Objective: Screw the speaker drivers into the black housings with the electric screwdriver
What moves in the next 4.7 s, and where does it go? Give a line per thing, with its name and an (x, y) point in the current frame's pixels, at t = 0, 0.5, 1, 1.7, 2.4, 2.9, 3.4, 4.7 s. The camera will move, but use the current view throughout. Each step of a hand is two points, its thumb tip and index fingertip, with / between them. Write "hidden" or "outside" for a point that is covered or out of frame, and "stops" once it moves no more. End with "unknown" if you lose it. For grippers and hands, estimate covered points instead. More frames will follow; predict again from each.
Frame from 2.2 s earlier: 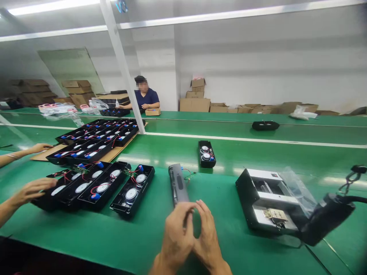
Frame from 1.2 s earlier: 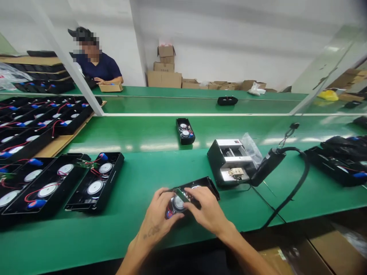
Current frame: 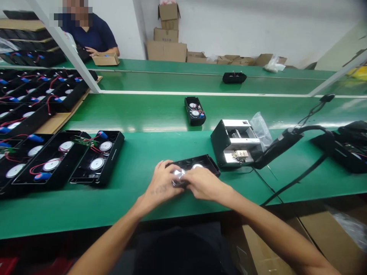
black speaker housing: (192, 171) (185, 170) (185, 170) (185, 169) (186, 169) (191, 170) (190, 177) (193, 175)
black electric screwdriver: (276, 149) (276, 149) (276, 149) (276, 149) (276, 149) (276, 149) (285, 155) (233, 162)
left hand: (182, 188)/(182, 183) (181, 176)/(174, 172) (180, 177)/(175, 174) (181, 177)/(172, 173) (182, 177)/(171, 174) (179, 187)/(175, 182) (175, 188)/(178, 187) (187, 188)/(192, 184)
right hand: (190, 184)/(183, 182) (184, 177)/(182, 170) (185, 176)/(184, 171) (184, 177)/(180, 171) (184, 177)/(181, 172) (199, 169)/(193, 156) (264, 147)/(279, 149) (195, 168)/(203, 158)

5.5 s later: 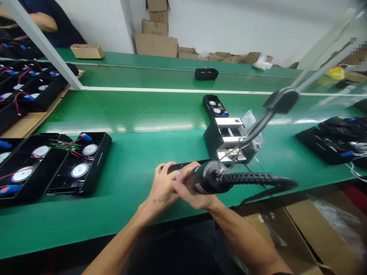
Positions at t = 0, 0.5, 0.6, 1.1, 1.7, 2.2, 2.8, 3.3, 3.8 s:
black electric screwdriver: (204, 178) (305, 142) (293, 140) (284, 166) (272, 165) (333, 186) (350, 196) (353, 198) (354, 202)
left hand: (183, 187)/(188, 179) (177, 189)/(178, 181) (188, 193)/(187, 182) (195, 188)/(188, 190) (197, 189)/(191, 185) (197, 189)/(202, 188) (198, 190)/(203, 189) (201, 189)/(204, 189) (202, 190)/(203, 189)
right hand: (171, 185)/(181, 184) (269, 134)/(280, 133) (263, 132)/(272, 133) (235, 168)/(246, 161) (228, 167)/(236, 159) (269, 178)/(283, 170) (276, 182)/(290, 175) (278, 186)/(294, 178) (271, 189)/(288, 181)

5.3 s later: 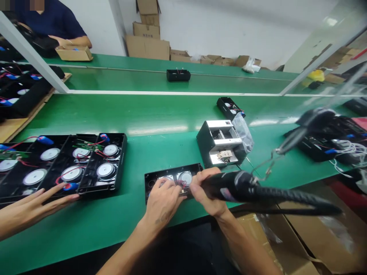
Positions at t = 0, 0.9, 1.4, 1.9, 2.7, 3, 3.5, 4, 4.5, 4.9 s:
black speaker housing: (175, 183) (170, 179) (159, 118) (163, 105) stops
black speaker housing: (108, 163) (108, 163) (108, 163) (108, 163) (171, 179) (173, 178) (170, 178) (174, 175) (169, 166) (168, 166)
black electric screwdriver: (227, 187) (223, 154) (261, 163) (245, 151) stops
left hand: (183, 194)/(180, 194) (157, 196)/(156, 181) (167, 133)/(161, 128) (85, 182)/(84, 176) (144, 192)/(147, 166) (155, 186)/(154, 168) (162, 193)/(154, 175) (164, 193)/(164, 189) (162, 180)/(158, 172) (162, 179)/(158, 170)
right hand: (197, 181)/(206, 175) (196, 153)/(204, 151) (237, 159)/(240, 155) (155, 199)/(146, 196) (207, 179)/(191, 181) (168, 190)/(164, 186) (178, 181)/(166, 180) (180, 189)/(172, 192) (167, 178)/(162, 173) (165, 180)/(161, 171)

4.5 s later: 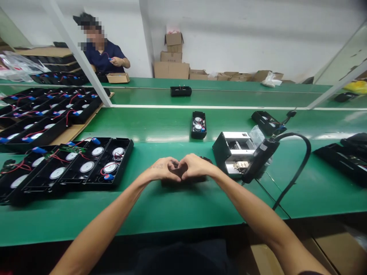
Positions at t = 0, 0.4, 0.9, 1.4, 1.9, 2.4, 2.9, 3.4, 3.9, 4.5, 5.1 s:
black speaker housing: (186, 171) (185, 171) (184, 172) (190, 177) (191, 180) (195, 178) (195, 178) (194, 177) (196, 177) (195, 179) (186, 178)
black electric screwdriver: (260, 160) (260, 160) (260, 160) (260, 160) (269, 169) (292, 154) (257, 166) (243, 168) (250, 170) (270, 162) (215, 164)
left hand: (180, 182)/(176, 174) (179, 181)/(176, 172) (180, 180)/(175, 172) (179, 191)/(177, 189) (178, 191)/(178, 192) (183, 191)/(182, 191) (184, 192)/(183, 191) (184, 192)/(184, 191) (184, 191)/(183, 191) (185, 193)/(183, 191) (186, 194)/(186, 191)
right hand: (184, 180)/(180, 175) (182, 182)/(179, 174) (181, 180)/(182, 175) (222, 163)/(224, 156) (250, 163)/(257, 164) (260, 149)/(271, 151) (226, 166)/(233, 159) (215, 169)/(223, 167) (226, 170)/(234, 158) (239, 159)/(246, 154) (190, 167)/(196, 161)

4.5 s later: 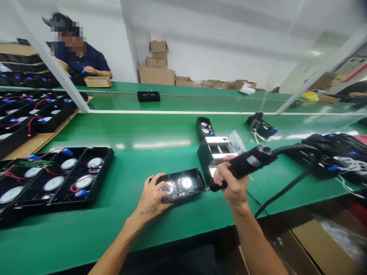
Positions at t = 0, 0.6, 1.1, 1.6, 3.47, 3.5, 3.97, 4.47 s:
black speaker housing: (179, 186) (168, 187) (167, 187) (164, 186) (150, 127) stops
black speaker housing: (88, 176) (88, 176) (88, 176) (88, 176) (102, 174) (98, 175) (76, 175) (98, 173)
black electric screwdriver: (244, 166) (195, 171) (194, 176) (183, 182) (239, 164) stops
left hand: (171, 202)/(168, 200) (172, 203)/(171, 199) (172, 201)/(171, 200) (171, 198)/(175, 191) (123, 190)/(134, 181) (119, 189)/(129, 180) (80, 185)/(80, 177) (106, 192)/(108, 183)
right hand: (218, 164)/(224, 159) (171, 176)/(177, 169) (169, 179)/(176, 174) (159, 190)/(165, 187) (172, 208)/(168, 198) (172, 208)/(167, 198) unknown

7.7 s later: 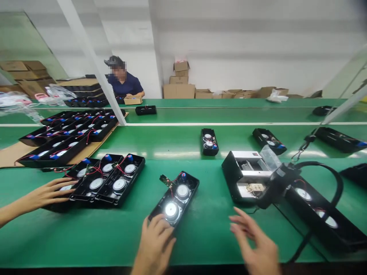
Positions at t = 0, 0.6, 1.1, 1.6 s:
black speaker housing: (175, 202) (194, 210) (195, 206) (195, 206)
left hand: (170, 236)/(175, 232) (177, 222)/(179, 206) (180, 221)/(179, 207) (180, 224)/(187, 211)
right hand: (223, 226)/(226, 206) (198, 196)/(182, 195) (197, 210)/(195, 208) (199, 214)/(194, 220)

